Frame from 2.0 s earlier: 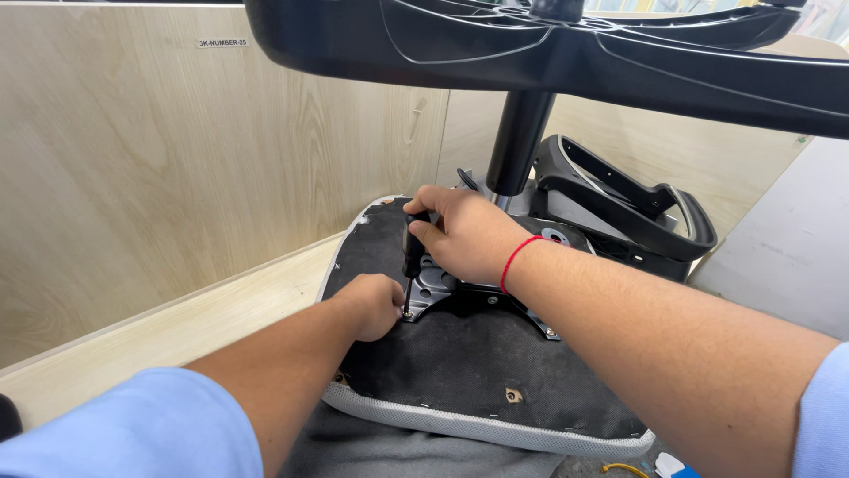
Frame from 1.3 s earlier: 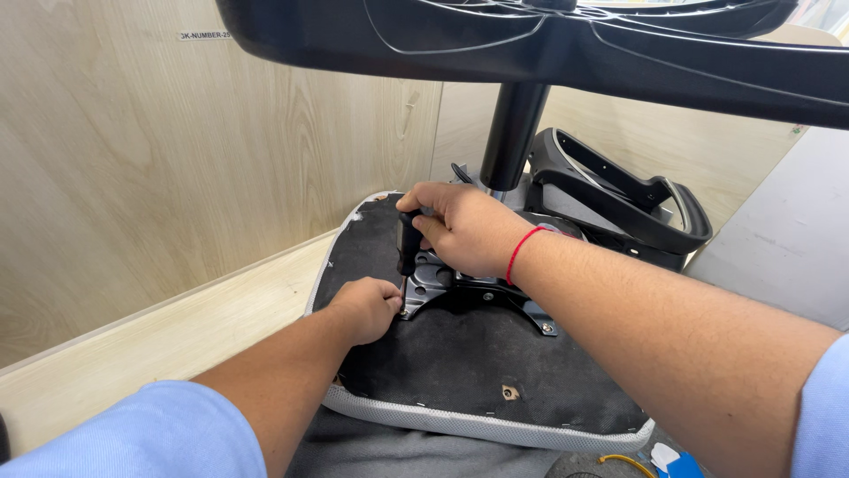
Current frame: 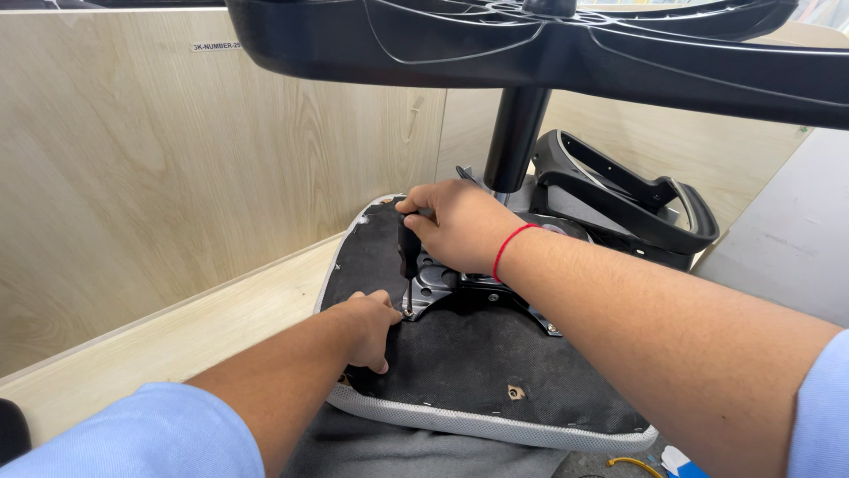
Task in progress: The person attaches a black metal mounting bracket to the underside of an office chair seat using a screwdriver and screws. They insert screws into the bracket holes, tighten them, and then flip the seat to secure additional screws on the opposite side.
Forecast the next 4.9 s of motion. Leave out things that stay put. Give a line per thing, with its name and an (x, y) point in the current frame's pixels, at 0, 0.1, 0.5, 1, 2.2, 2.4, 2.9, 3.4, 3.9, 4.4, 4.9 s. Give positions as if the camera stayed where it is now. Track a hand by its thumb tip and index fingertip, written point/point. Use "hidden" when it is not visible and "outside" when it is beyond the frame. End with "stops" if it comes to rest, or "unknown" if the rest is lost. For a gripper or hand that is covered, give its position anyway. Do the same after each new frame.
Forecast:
right hand: (406, 223)/(399, 209) (407, 227)/(402, 212) (414, 241)/(416, 224) (417, 243)/(415, 224) (410, 223)/(410, 222) (411, 234)/(408, 219) (423, 231)/(413, 216) (416, 231)/(414, 216) (409, 229)/(399, 214) (419, 219)/(413, 206) (424, 220)/(421, 212)

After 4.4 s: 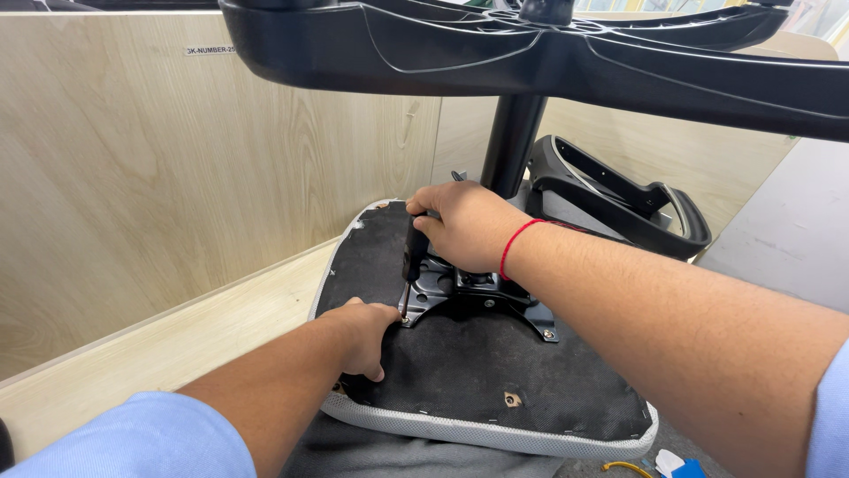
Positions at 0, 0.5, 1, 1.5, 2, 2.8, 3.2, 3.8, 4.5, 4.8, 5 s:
right hand: (419, 224)/(413, 211) (425, 225)/(421, 217) (416, 235)/(414, 221) (406, 236)/(404, 221) (393, 235)/(407, 226) (407, 239)/(396, 217) (422, 244)/(410, 223) (413, 245)/(419, 224) (409, 234)/(402, 218) (418, 237)/(425, 231) (396, 238)/(406, 244)

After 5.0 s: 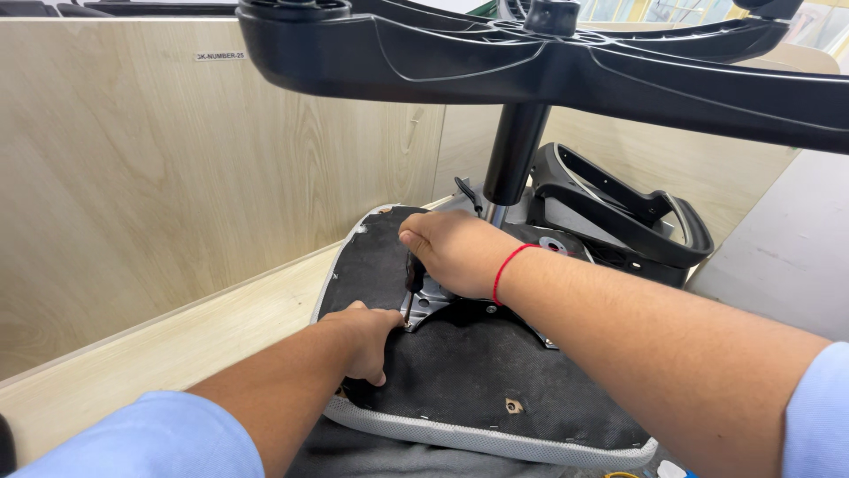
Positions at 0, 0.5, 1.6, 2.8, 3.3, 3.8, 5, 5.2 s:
right hand: (399, 242)/(408, 248) (416, 275)/(413, 254) (414, 257)/(425, 238) (437, 266)/(426, 254) (421, 267)/(410, 255) (433, 261)/(410, 251) (413, 260)/(411, 255) (415, 259)/(403, 246)

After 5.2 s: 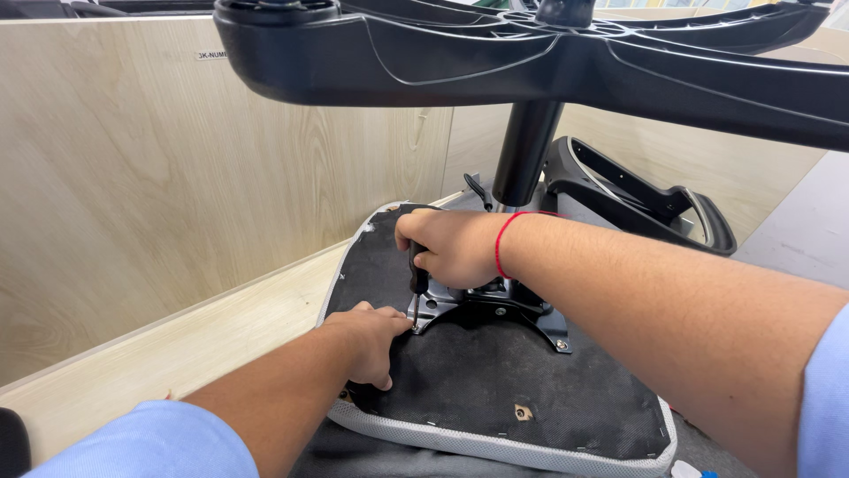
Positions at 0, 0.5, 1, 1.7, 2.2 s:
left hand: (386, 390)/(411, 324) (382, 388)/(404, 324) (431, 305)/(416, 285) (429, 286)/(416, 285) (441, 288)/(422, 278)
right hand: (421, 264)/(409, 250) (423, 262)/(411, 252) (425, 259)/(422, 224) (428, 246)/(428, 223) (424, 253)/(431, 233)

